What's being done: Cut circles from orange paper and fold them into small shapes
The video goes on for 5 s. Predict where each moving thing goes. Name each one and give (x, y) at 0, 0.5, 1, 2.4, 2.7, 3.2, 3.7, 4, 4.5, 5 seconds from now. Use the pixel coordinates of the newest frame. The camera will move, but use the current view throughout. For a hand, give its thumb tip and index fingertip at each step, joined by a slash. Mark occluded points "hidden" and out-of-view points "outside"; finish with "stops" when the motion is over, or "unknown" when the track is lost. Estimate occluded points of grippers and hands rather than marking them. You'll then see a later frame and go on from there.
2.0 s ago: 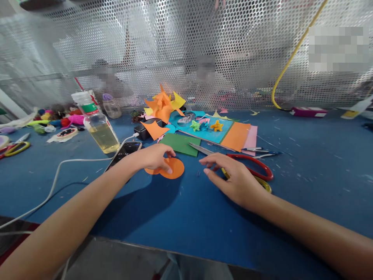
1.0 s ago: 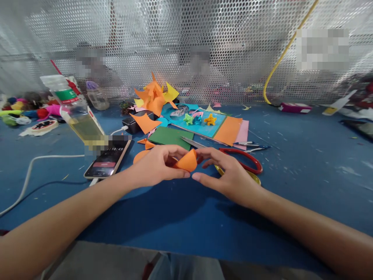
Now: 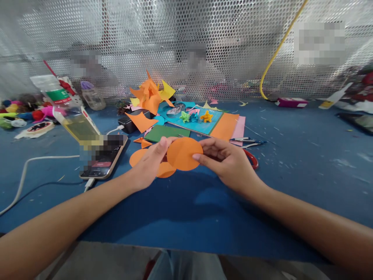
orange paper circle: (185, 154) (192, 162) (185, 157) (191, 177) (193, 165) (188, 171) (190, 166) (189, 158) (192, 166) (197, 165)
left hand: (171, 137)/(189, 142) (194, 172)/(192, 156) (191, 165)/(190, 156) (193, 174)/(193, 151) (188, 167)/(186, 168) (189, 167)/(189, 169) (185, 161)/(186, 156) (182, 155)/(182, 159) (187, 163)/(187, 155) (188, 173)/(191, 171)
right hand: (193, 157)/(196, 148) (192, 162)/(191, 155) (193, 163)/(188, 155) (186, 169)/(190, 173) (193, 158)/(196, 162) (190, 166)/(191, 170) (197, 161)/(199, 166) (200, 157)/(203, 161) (194, 160)/(193, 154) (194, 160)/(195, 160)

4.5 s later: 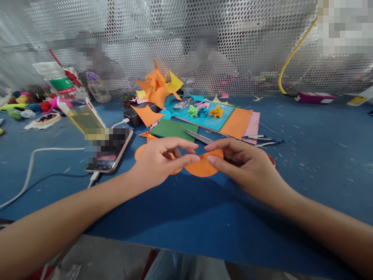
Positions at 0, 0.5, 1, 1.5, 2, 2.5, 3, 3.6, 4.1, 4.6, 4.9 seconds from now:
orange paper circle: (204, 164) (209, 164) (208, 164) (204, 163) (205, 171) (201, 172) (193, 181) (197, 176) (199, 172) (199, 168) (199, 167)
left hand: (200, 161)/(198, 152) (199, 172)/(202, 169) (198, 172)/(201, 175) (200, 170)/(192, 170) (201, 171)/(194, 174) (201, 163)/(197, 169) (191, 170)/(183, 171) (195, 193)/(188, 184) (193, 185)/(191, 182) (189, 177)/(194, 176) (191, 180)/(191, 182)
right hand: (207, 158)/(205, 151) (206, 157)/(207, 158) (205, 164)/(206, 162) (206, 171)/(202, 159) (212, 171)/(204, 155) (213, 173)/(206, 162) (204, 195)/(201, 193) (206, 198)/(200, 188) (205, 192)/(200, 178) (204, 173)/(209, 177) (205, 171)/(214, 179)

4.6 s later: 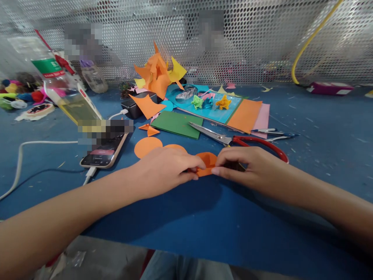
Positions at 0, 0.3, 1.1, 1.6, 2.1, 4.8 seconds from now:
left hand: (195, 174)/(200, 173) (198, 178)/(196, 179) (195, 176)/(189, 179) (192, 177)/(187, 180) (191, 176)/(187, 181) (189, 174)/(198, 179)
right hand: (212, 171)/(217, 175) (213, 168)/(223, 177) (214, 163)/(222, 172) (213, 161)/(220, 169) (212, 161)/(219, 169) unknown

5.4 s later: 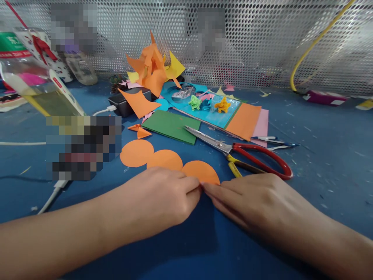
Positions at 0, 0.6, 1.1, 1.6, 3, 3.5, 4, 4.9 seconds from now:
orange paper circle: (200, 173) (203, 178) (203, 180) (202, 191) (213, 185) (217, 191) (216, 188) (218, 182)
left hand: (188, 194)/(194, 193) (178, 201)/(184, 208) (195, 180)/(200, 173) (206, 184)/(202, 156) (224, 207)/(213, 202) (223, 201)/(215, 210) (213, 209)/(206, 188) (215, 199)/(206, 170)
right hand: (217, 194)/(211, 196) (235, 195)/(246, 207) (213, 193)/(208, 184) (241, 195)/(224, 197) (222, 191)/(234, 184) (224, 192)/(235, 188) (217, 212)/(230, 165) (219, 192)/(217, 195)

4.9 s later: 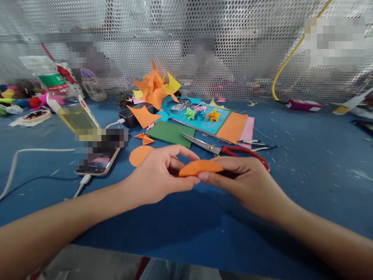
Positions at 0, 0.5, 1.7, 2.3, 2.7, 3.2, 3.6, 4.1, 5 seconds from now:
orange paper circle: (200, 168) (199, 166) (192, 165) (194, 164) (191, 165) (196, 169) (196, 169) (194, 174) (196, 180)
orange paper circle: hidden hidden (206, 167) (212, 165) (196, 177) (200, 188) stops
left hand: (198, 178)/(194, 162) (196, 162)/(195, 165) (197, 161)/(192, 158) (192, 160)/(173, 157) (187, 162)/(178, 165) (193, 175)/(202, 161) (192, 174)/(206, 162) (197, 177)/(198, 181) (195, 168)/(216, 162)
right hand: (200, 173)/(201, 177) (200, 171)/(202, 174) (203, 170)/(201, 155) (205, 164)/(207, 159) (205, 176)/(202, 172) (208, 172)/(200, 176) (198, 175)/(202, 162) (201, 174)/(201, 181) (199, 174)/(192, 172)

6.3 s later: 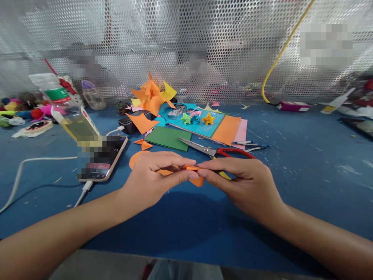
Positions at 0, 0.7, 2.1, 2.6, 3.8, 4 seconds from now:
orange paper circle: (192, 168) (193, 169) (190, 168) (195, 168) (199, 176) (202, 178)
left hand: (192, 172)/(199, 165) (193, 172)/(196, 169) (189, 168)/(190, 161) (193, 170)/(194, 171) (191, 176)/(197, 167) (185, 181)/(200, 176)
right hand: (199, 170)/(196, 172) (200, 172)/(198, 175) (197, 176)/(192, 175) (199, 171)/(195, 172) (199, 163)/(199, 161) (199, 164)/(200, 161)

